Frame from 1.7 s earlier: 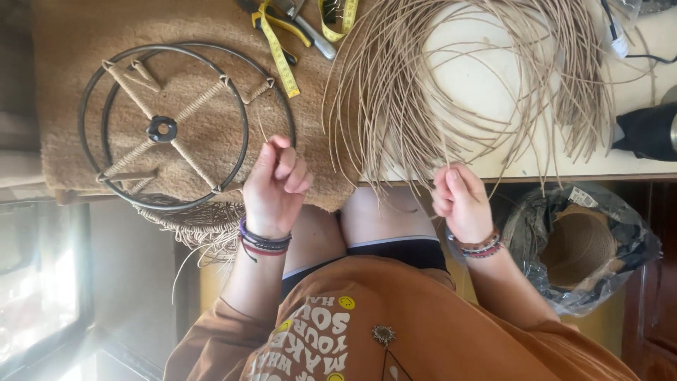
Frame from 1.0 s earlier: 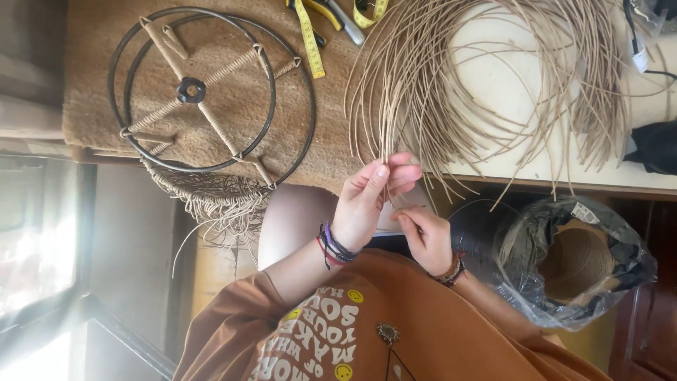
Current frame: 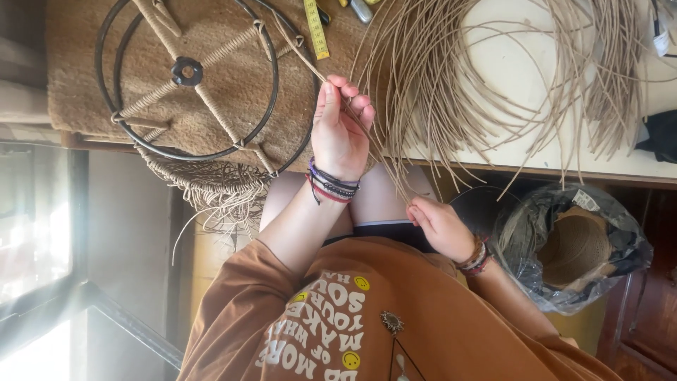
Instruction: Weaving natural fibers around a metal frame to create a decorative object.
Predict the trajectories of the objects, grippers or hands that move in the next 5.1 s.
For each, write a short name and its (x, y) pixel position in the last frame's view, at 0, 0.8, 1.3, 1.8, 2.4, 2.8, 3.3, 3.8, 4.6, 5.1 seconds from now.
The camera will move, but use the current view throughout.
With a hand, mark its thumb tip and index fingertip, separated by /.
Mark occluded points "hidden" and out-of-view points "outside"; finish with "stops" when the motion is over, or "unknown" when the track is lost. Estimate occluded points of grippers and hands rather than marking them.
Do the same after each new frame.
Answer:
tan fiber strand: (358, 122) (293, 217) (286, 201) (276, 189) (269, 193) (262, 193) (268, 192) (268, 200) (279, 207) hidden
left hand: (323, 87)/(338, 82) (285, 204)/(270, 181) (284, 208)/(293, 219) (267, 175)/(269, 182) (251, 227)/(245, 201) (214, 208)/(250, 216) (153, 167)/(178, 189) (256, 238)/(277, 257) (261, 215)/(263, 219) (237, 228)/(239, 220)
right hand: (411, 207)/(412, 221) (277, 174)/(266, 169) (279, 206)/(276, 182) (281, 189)/(268, 176) (287, 197)/(279, 198) (282, 203)/(276, 201) (293, 194)/(305, 199) (302, 220)/(303, 224) (257, 186)/(253, 178) (266, 177)/(254, 175)

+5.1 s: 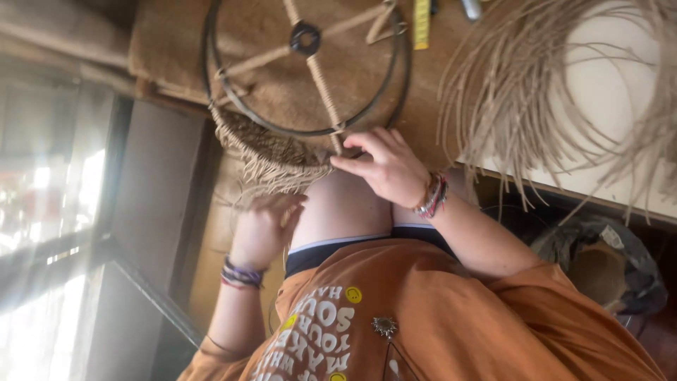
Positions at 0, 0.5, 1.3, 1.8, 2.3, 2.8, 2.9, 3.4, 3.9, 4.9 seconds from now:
round metal lampshade frame with woven fibers: (306, 42) (321, 56) stops
tan fiber strand: hidden hidden (546, 139) (573, 201) (488, 203) (453, 128) (462, 132) (461, 132) (422, 268) (391, 243)
left hand: (300, 210)/(302, 202) (452, 196)/(465, 191) (435, 79)/(444, 92) (456, 91)/(478, 99) (500, 170)/(514, 167) (422, 62)/(439, 56) (441, 64)/(456, 60) (451, 70)/(469, 64) (386, 196)/(391, 181) (366, 192)/(352, 189)
right hand: (347, 166)/(334, 161) (523, 63)/(515, 56) (538, 155)/(516, 161) (547, 226)/(528, 230) (490, 228)/(472, 237) (504, 240)/(486, 242) (492, 253)/(481, 261) (490, 243)/(485, 249) (525, 231)/(501, 225) (357, 175)/(352, 169)

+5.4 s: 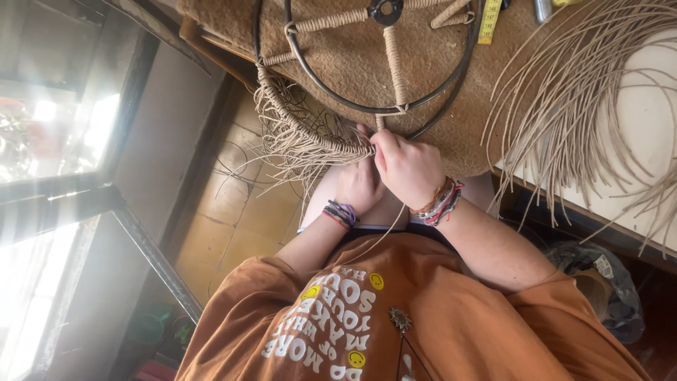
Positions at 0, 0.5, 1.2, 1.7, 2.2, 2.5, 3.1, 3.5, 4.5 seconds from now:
round metal lampshade frame with woven fibers: (386, 14) (386, 14) (386, 14) (386, 14) (386, 14) (386, 14) (386, 14) outside (377, 10)
tan fiber strand: (397, 220) (379, 167) (372, 164) (371, 153) (371, 156) (368, 154) (352, 196) (361, 190) (361, 190)
left hand: (385, 177)/(370, 154) (388, 211)/(378, 209) (359, 171)/(366, 148) (339, 148)/(359, 176) (281, 82)/(291, 118) (345, 164)/(348, 195) (342, 176)/(343, 170) (372, 147)/(366, 134) (516, 199)/(518, 196)
right hand: (381, 144)/(377, 140) (391, 194)/(371, 176) (386, 174)/(373, 173) (372, 171)/(375, 163) (378, 161)/(390, 174) (376, 158)/(371, 160) (391, 162)/(383, 150) (375, 144)/(364, 120) (578, 139)/(575, 130)

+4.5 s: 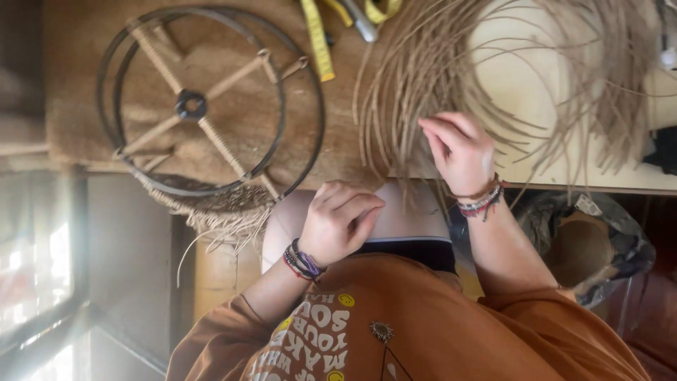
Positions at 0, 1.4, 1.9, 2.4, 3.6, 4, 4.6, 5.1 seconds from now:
tan fiber strand: hidden (406, 186) (417, 206) (414, 206) (369, 236) (333, 265) (331, 241) (301, 206)
left hand: (379, 207)/(382, 204) (369, 155)/(390, 139) (406, 187)/(431, 179) (381, 165)/(403, 175) (298, 217)/(287, 213) (299, 213)/(277, 189) (309, 212)/(302, 211) (283, 210)/(286, 210)
right hand: (427, 128)/(420, 123) (449, 226)/(442, 226) (442, 227)/(435, 229) (444, 225)/(430, 229) (394, 229)/(380, 230) (290, 211)/(276, 205) (294, 223)/(284, 192) (306, 217)/(307, 213)

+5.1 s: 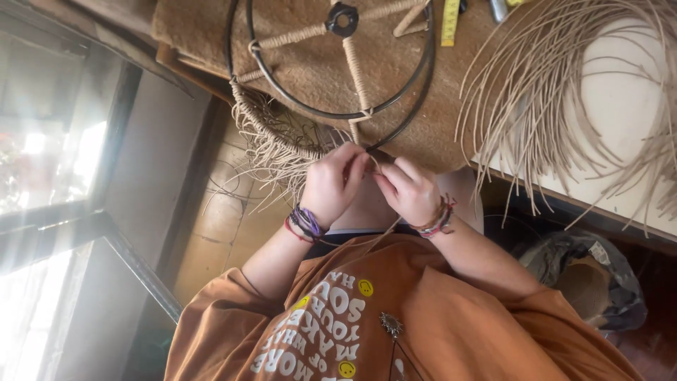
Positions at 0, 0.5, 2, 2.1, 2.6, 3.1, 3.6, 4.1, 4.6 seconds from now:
round metal lampshade frame with woven fibers: (343, 23) (343, 23) (343, 23) (343, 23) (343, 23) (339, 26) (342, 32) (346, 33) (352, 37)
tan fiber strand: (373, 162) (363, 173) (390, 180) (383, 178) (352, 154) hidden hidden hidden hidden
left hand: (365, 158)/(366, 159) (346, 178)/(349, 147) (370, 202)/(358, 213) (369, 200)/(357, 205) (331, 192)/(331, 187) (364, 157)/(351, 148) (356, 165)/(348, 156) (350, 170)/(338, 145) (340, 172)/(322, 162)
right hand: (375, 175)/(376, 171) (376, 174)/(369, 173) (348, 155)/(354, 147) (358, 151)/(364, 157) (377, 160)/(374, 153) (329, 126)/(343, 94) (332, 129)/(368, 120) (334, 128)/(366, 118) (352, 144)/(378, 126)

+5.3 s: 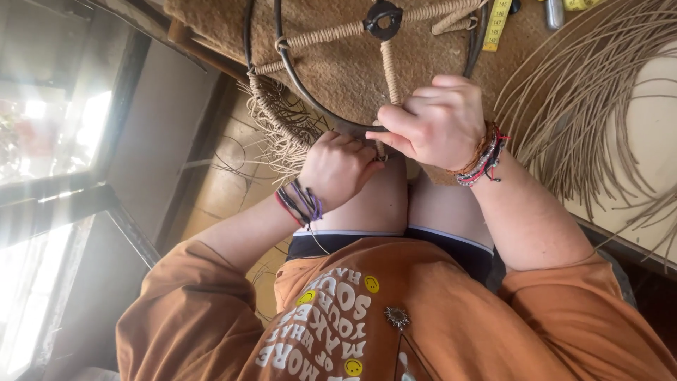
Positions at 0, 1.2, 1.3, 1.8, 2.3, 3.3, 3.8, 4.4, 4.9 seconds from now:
tan fiber strand: hidden hidden hidden hidden hidden (600, 237) (513, 231) (503, 218) (498, 199)
left hand: (383, 164)/(368, 156) (460, 192)/(463, 174) (481, 181)/(490, 157) (544, 196)/(553, 184) (548, 191)/(551, 186) (470, 118)/(485, 137) (510, 190)/(541, 191) (512, 196)/(540, 203) (486, 146)/(506, 162)
right hand: (373, 139)/(398, 120) (466, 182)/(468, 151) (520, 176)/(523, 153) (616, 97)/(601, 90) (613, 101)/(600, 102) (581, 261)/(562, 262) (526, 266)/(512, 262) (509, 259)/(499, 256) (518, 254)/(496, 252)

